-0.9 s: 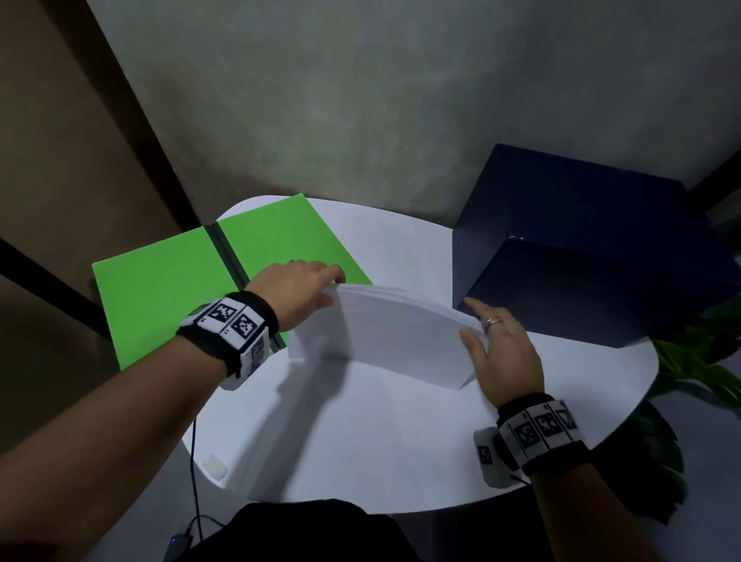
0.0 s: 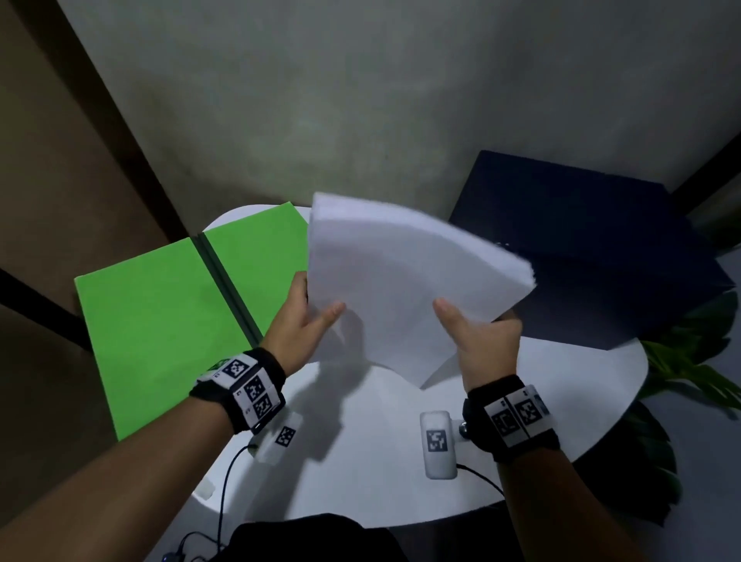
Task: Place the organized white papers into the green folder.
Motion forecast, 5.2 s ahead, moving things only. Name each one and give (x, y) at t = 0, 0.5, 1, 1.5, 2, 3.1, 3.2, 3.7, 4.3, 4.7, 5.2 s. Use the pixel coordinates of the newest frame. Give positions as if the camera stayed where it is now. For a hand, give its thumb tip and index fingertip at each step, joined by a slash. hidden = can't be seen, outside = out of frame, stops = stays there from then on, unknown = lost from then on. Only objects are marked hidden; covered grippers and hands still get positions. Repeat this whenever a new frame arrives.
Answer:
stack of white papers: (405, 284) (396, 308) (398, 303) (389, 288) (388, 292) (376, 339) (375, 339) (371, 334) (382, 276) (399, 322) (384, 306)
left hand: (345, 300)/(331, 270) (319, 254)/(333, 242) (322, 239)/(329, 235) (403, 256)/(390, 207) (298, 258)/(296, 243) (323, 311)/(320, 300) (320, 310)/(317, 302) (319, 288)/(325, 260) (334, 294)/(318, 274) (359, 332)/(337, 296) (342, 295)/(331, 276)
right hand: (439, 303)/(458, 287) (428, 310)/(469, 282) (426, 308)/(457, 285) (404, 271)/(422, 258) (455, 308)/(473, 298) (444, 331)/(446, 315) (445, 332)/(446, 325) (400, 317)/(400, 306) (414, 322)/(428, 305) (415, 346)/(436, 328) (410, 325)/(428, 303)

